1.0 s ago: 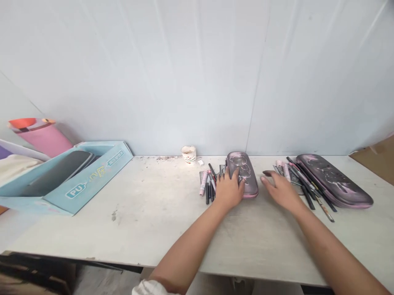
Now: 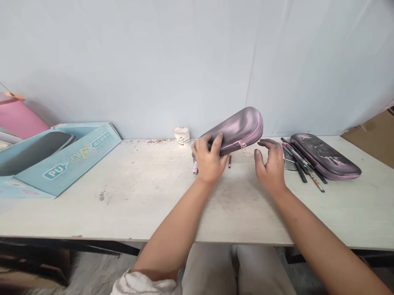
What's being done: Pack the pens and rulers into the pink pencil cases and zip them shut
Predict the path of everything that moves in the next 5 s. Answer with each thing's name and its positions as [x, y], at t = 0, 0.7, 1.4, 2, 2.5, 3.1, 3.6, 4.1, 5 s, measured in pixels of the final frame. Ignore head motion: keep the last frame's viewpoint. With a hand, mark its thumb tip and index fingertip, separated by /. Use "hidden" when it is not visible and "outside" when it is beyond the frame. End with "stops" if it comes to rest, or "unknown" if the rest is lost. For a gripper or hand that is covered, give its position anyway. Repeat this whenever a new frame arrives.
pink embossed pencil case: [233, 134] [222, 143] [235, 143] [237, 139] [226, 129] [249, 147] [262, 153] [254, 155] [256, 164]
thick pink highlighter: [195, 167] [195, 167] [195, 167] [195, 167] [195, 167] [195, 167] [195, 167] [195, 167] [192, 159]
left hand: [228, 149]/[221, 135] [225, 153]/[229, 142] [227, 153]/[230, 139] [235, 147]/[228, 144] [221, 138]/[223, 139] [238, 145]/[234, 147] [256, 150]/[239, 145] [229, 146]/[230, 143] [189, 151]/[191, 149]
right hand: [258, 153]/[258, 144] [249, 156]/[250, 154] [275, 142]/[272, 143] [274, 145]/[271, 146] [257, 152]/[259, 152] [286, 142]/[280, 143] [282, 162]/[281, 158] [281, 169]/[277, 168] [290, 170]/[284, 165]

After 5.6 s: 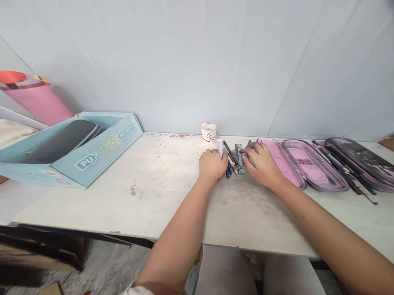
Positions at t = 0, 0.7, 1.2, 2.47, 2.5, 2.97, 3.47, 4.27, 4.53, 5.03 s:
thick pink highlighter: [220, 148] [254, 169] [250, 154] [238, 157] [240, 157] [250, 161] [188, 145] [247, 160] [264, 162] [269, 160]
black marker: [223, 167] [223, 167] [223, 167] [259, 143] [262, 144] [254, 151] [227, 169] hidden hidden hidden
left hand: [225, 154]/[220, 158] [254, 159]/[257, 167] [249, 150]/[249, 160] [240, 155]/[240, 151] [243, 159]/[244, 153] [249, 164]/[250, 159] [187, 139]/[186, 139] [249, 157]/[249, 157] [259, 167]/[257, 162] unknown
right hand: [244, 157]/[238, 152] [252, 150]/[243, 149] [253, 147]/[245, 144] [262, 147]/[270, 133] [266, 146]/[276, 134] [259, 153]/[262, 148] [219, 154]/[214, 151] [265, 151]/[264, 144] [268, 156]/[266, 150] [265, 157]/[262, 155]

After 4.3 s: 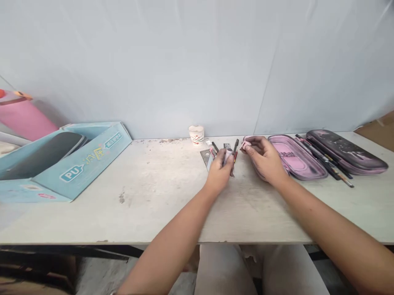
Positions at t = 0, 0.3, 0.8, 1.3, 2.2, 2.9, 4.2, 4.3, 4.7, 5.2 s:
thick pink highlighter: [227, 157] [237, 160] [238, 158] [228, 157] [211, 156] [229, 140] [300, 150] [299, 150] [302, 155] [302, 155]
left hand: [232, 155]/[233, 155] [242, 164]/[242, 160] unknown
right hand: [246, 148]/[245, 141] [248, 152]/[246, 147] [245, 153]/[244, 151] [248, 156]/[236, 153] [236, 161]/[229, 169] [242, 162]/[241, 155] [304, 157]/[302, 154] [300, 157]/[300, 154] [272, 157]/[269, 155] [282, 150]/[276, 152]

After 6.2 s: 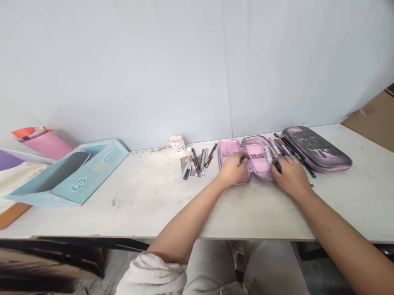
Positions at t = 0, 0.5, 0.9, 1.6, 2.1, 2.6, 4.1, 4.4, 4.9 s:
black marker: [277, 166] [274, 174] stops
white pen with pink cap: [193, 161] [193, 161] [194, 169] [191, 167] [192, 164] [184, 163] [206, 178] stops
grey pen with dark cap: [187, 170] [187, 170] [186, 170] [183, 175] [185, 181] [170, 159] [175, 168] stops
left hand: [245, 160]/[250, 160] [178, 165]/[183, 164] [184, 169]/[189, 167] [180, 162]/[183, 161] [187, 164]/[190, 170] [169, 159]/[169, 159] [172, 160]/[171, 162] [170, 161]/[169, 162] [175, 162]/[174, 160]
right hand: [273, 165]/[274, 165] [217, 169]/[219, 169] [195, 178]/[200, 175] [194, 180]/[200, 181] [186, 159]/[191, 150] [187, 168]/[191, 177] [198, 182]/[201, 180] [189, 181]/[190, 183] [185, 175]/[184, 172]

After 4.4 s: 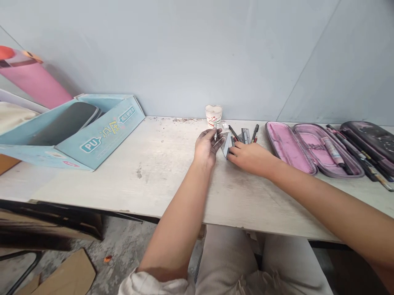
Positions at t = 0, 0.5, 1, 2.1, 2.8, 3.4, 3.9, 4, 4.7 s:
white pen with pink cap: [243, 159] [243, 160] [243, 160] [240, 156] [257, 135] [249, 147] [248, 143] stops
grey pen with dark cap: [217, 140] [221, 138] [249, 145] [232, 128] [234, 143] hidden hidden hidden hidden
left hand: [217, 129]/[214, 131] [226, 131]/[222, 129] [249, 149]/[255, 142] [236, 137]/[235, 130] [233, 144]/[238, 139] [243, 148]/[247, 142] [242, 146]/[245, 141] stops
right hand: [236, 158]/[234, 160] [243, 148]/[239, 146] [272, 135]/[274, 130] [252, 155]/[250, 142] [280, 135]/[271, 135] [270, 138]/[267, 145] [271, 139]/[266, 141] [269, 140]/[265, 140] [271, 138]/[266, 145]

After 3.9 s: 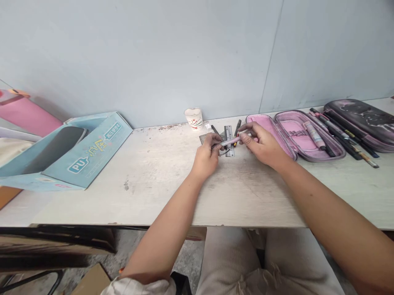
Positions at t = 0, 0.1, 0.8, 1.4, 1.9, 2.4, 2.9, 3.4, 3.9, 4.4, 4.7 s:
white pen with pink cap: [231, 141] [231, 141] [230, 142] [230, 143] [229, 144] [230, 144] [230, 143] [229, 127] [236, 129] [252, 137] [253, 140]
left hand: [219, 147]/[221, 141] [219, 146]/[221, 141] [218, 146]/[221, 139] [218, 144]/[221, 139] [219, 145]/[221, 140] [226, 148]/[225, 142] [223, 145]/[223, 143] [247, 131]/[250, 129] [245, 137]/[242, 141] [257, 147]/[253, 151] [259, 149]/[254, 153]
right hand: [241, 136]/[240, 138] [240, 137]/[239, 138] [241, 135]/[241, 142] [241, 136]/[241, 141] [240, 138]/[241, 141] [247, 129]/[260, 146] [248, 128]/[260, 146] [257, 122]/[255, 142] [263, 121]/[271, 118] [280, 110]/[286, 107] [285, 108]/[290, 104]

